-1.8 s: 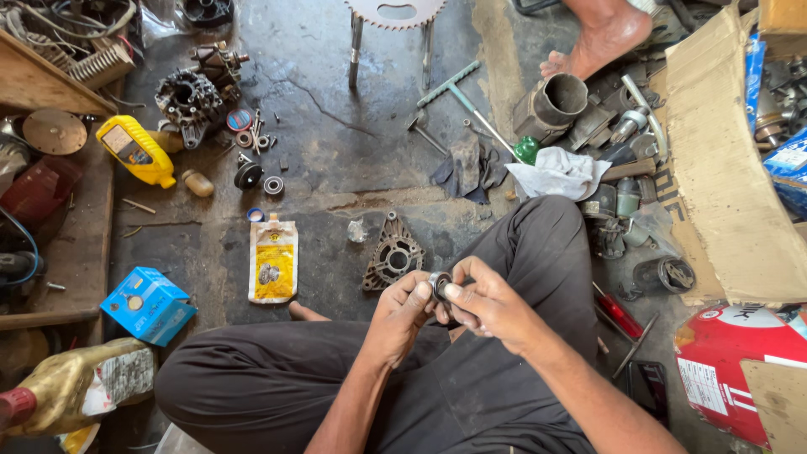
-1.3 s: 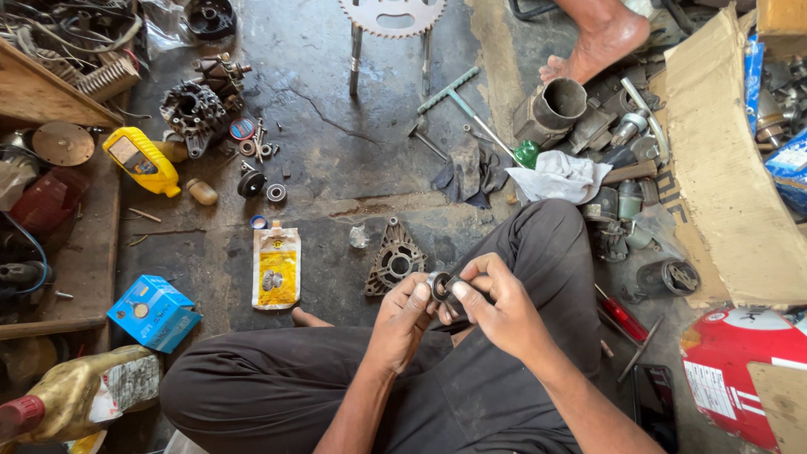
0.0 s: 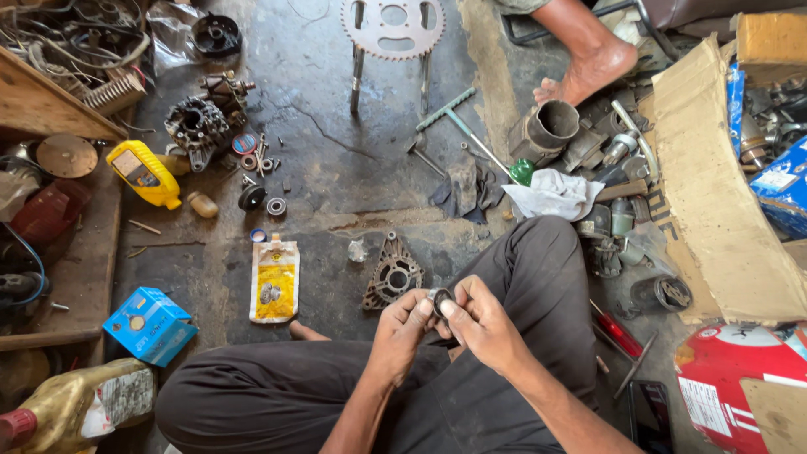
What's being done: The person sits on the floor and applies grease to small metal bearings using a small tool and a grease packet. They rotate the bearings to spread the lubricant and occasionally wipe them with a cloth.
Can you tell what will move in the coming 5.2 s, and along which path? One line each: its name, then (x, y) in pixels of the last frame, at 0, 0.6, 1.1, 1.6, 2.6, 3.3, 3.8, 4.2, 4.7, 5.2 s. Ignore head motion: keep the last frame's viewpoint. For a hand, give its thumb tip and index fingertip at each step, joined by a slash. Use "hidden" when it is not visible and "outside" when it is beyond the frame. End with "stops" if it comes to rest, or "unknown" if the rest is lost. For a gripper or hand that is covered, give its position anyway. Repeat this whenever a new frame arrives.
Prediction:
small metal ball bearing: (441, 301) (440, 301) (444, 302) (444, 301) (439, 301) (432, 296) (416, 272) (419, 274) (408, 274) (410, 275)
thin bearing seal ring: hidden hidden hidden hidden hidden (459, 299) (451, 303) (446, 303) (435, 306) (438, 309)
small flat blue blade: hidden (469, 313) hidden hidden hidden (482, 352) hidden hidden hidden (463, 312)
left hand: (429, 304)/(445, 306) (432, 301)/(443, 305) (430, 300)/(445, 307) (437, 306)/(447, 306) (417, 295)/(439, 309) (408, 290)/(431, 305) (427, 315)/(420, 277) (436, 315)/(423, 276) (430, 310)/(415, 275) (432, 312)/(416, 277)
right hand: (446, 304)/(458, 304) (454, 307)/(473, 299) (451, 305)/(462, 311) (453, 303)/(464, 310) (464, 294)/(455, 296) (470, 293)/(450, 293) (463, 295)/(445, 296) (463, 296)/(443, 294) (462, 292)/(450, 284) (437, 329)/(433, 286)

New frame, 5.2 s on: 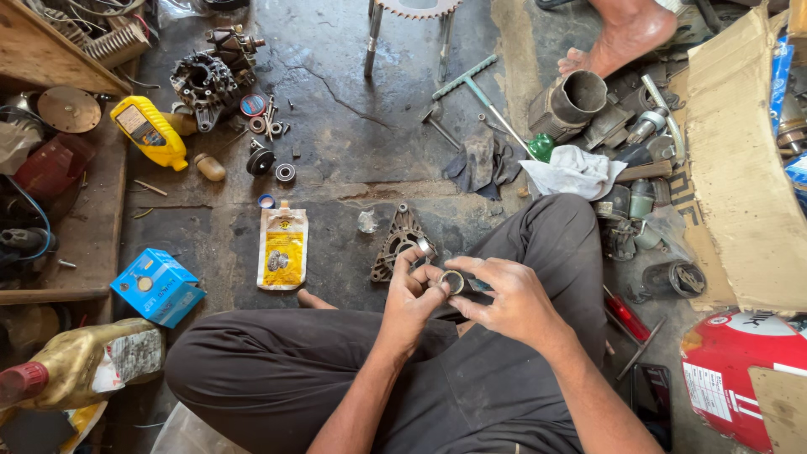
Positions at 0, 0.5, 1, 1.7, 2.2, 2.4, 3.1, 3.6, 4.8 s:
small metal ball bearing: (424, 247) (338, 229) (339, 223) (376, 225) (441, 248) (450, 245) (376, 246) (367, 237) (375, 227)
thin bearing seal ring: (451, 282) (362, 260) hidden hidden hidden hidden hidden hidden hidden
small flat blue blade: (477, 288) (438, 255) (446, 230) (466, 217) stops
white cloth: (572, 174) (572, 174) (572, 174) (556, 204) (489, 338) (505, 335) (528, 152) stops
yellow and white grease packet: (282, 248) (282, 248) (282, 248) (282, 248) (282, 248) (282, 248) (282, 248) (282, 248) (435, 287)
left hand: (445, 285)/(429, 249) (352, 247)/(341, 229) (361, 248)/(339, 223) (425, 279)/(379, 227) (481, 319)/(440, 253) (482, 317)/(448, 249) (355, 257)/(377, 254) (353, 246)/(369, 242) (415, 257)/(380, 228)
right hand: (450, 302)/(448, 259) (422, 267)/(416, 236) (434, 247)/(438, 208) (575, 209)/(582, 193) (489, 324)/(495, 314) (500, 315)/(504, 311) (440, 206)/(450, 188) (283, 233)/(294, 205) (445, 255)/(438, 242)

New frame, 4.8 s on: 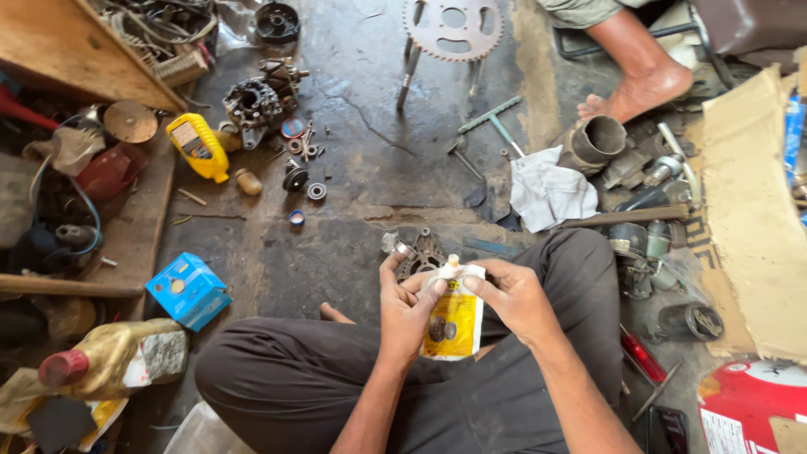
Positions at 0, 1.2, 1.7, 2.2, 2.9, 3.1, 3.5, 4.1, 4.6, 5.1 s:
small metal ball bearing: (403, 250) (426, 260) (435, 261) (442, 262) (445, 265) (445, 264) (447, 264) (424, 254) (358, 245) (398, 267)
yellow and white grease packet: (451, 313) (470, 326) (476, 325) (483, 327) (487, 332) (490, 333) (491, 335) (472, 326) (423, 257) (348, 265)
left hand: (440, 282)/(407, 251) (465, 294)/(429, 264) (465, 302)/(434, 266) (479, 306)/(445, 267) (487, 308)/(448, 270) (486, 308)/(448, 272) (487, 308)/(450, 270) (462, 292)/(427, 257) (351, 250)/(358, 246) (398, 290)/(405, 270)
right hand: (469, 281)/(462, 269) (482, 299)/(495, 282) (487, 313)/(461, 283) (498, 311)/(484, 280) (500, 312)/(497, 277) (502, 315)/(517, 261) (506, 313)/(504, 283) (492, 302)/(499, 262) (444, 236)/(475, 196) (460, 287)/(464, 247)

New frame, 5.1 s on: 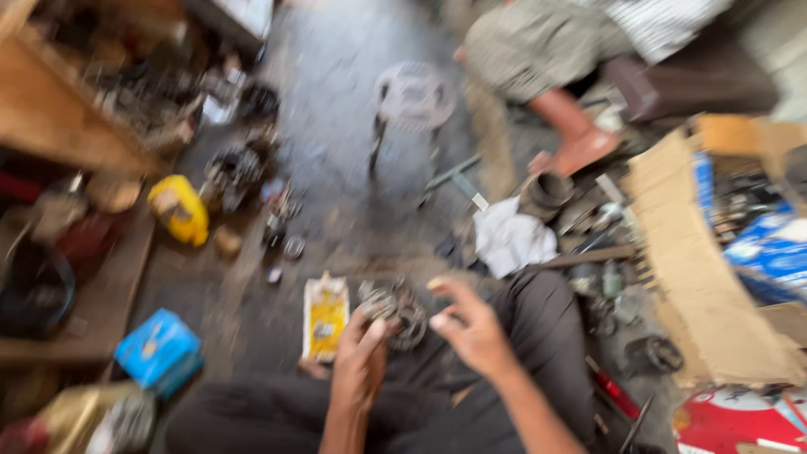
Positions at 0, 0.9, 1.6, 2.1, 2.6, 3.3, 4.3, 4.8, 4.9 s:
small metal ball bearing: (377, 306) (422, 311) (426, 315) (434, 322) (425, 312) (420, 312) (430, 315) stops
left hand: (378, 328)/(384, 309) (411, 325)/(427, 312) (414, 328)/(430, 316) (424, 335)/(436, 321) (420, 330)/(425, 312) (404, 316)/(420, 312) (411, 319)/(436, 320) stops
right hand: (435, 322)/(437, 284) (444, 351)/(432, 298) (464, 328)/(452, 291) (470, 329)/(436, 311) (458, 340)/(429, 304) (470, 360)/(462, 303) (449, 364)/(443, 297) (458, 346)/(440, 306) (460, 348)/(441, 307)

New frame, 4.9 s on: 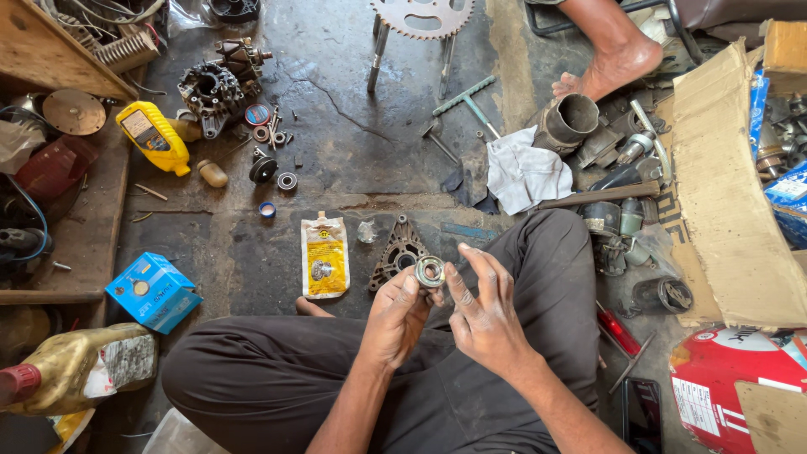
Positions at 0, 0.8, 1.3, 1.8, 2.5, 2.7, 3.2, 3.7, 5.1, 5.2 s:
left hand: (410, 276)/(438, 276) (410, 278)/(433, 272) (410, 278)/(431, 273) (414, 281)/(432, 277) (403, 274)/(430, 280) (400, 273)/(425, 281) (405, 278)/(431, 284) (408, 278)/(435, 280) (425, 289)/(437, 278) (429, 290)/(441, 278)
right hand: (465, 303)/(446, 264) (469, 309)/(440, 265) (463, 335)/(446, 296) (464, 326)/(456, 263) (470, 305)/(439, 270) (479, 297)/(446, 273) (471, 309)/(436, 276) (469, 313)/(437, 290) (470, 332)/(450, 287) (470, 330)/(456, 282)

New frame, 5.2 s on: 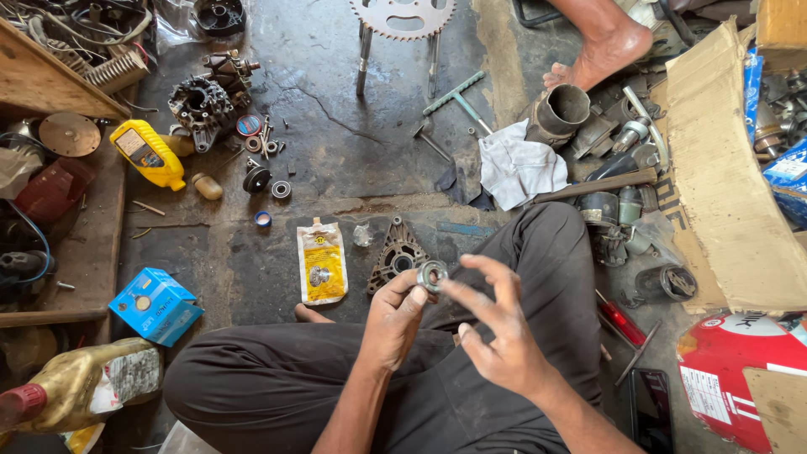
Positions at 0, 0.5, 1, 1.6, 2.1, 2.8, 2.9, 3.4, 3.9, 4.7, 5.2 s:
small metal ball bearing: (432, 275) (436, 280) (435, 282) (437, 278) (439, 282) (435, 279) (436, 277) (448, 288) stops
left hand: (422, 290)/(433, 278) (427, 292)/(437, 287) (414, 281)/(438, 286) (431, 297)/(437, 280) (422, 291)/(444, 285) (417, 287)/(445, 282) (417, 286)/(445, 277) (431, 295)/(450, 288) stops
right hand: (463, 328)/(446, 282) (471, 321)/(434, 284) (496, 304)/(478, 262) (474, 328)/(449, 275) (478, 330)/(466, 264) (459, 353)/(448, 286) (456, 360)/(440, 300) (470, 355)/(456, 269) (480, 317)/(452, 280) (498, 312)/(458, 291) (499, 305)/(462, 285)

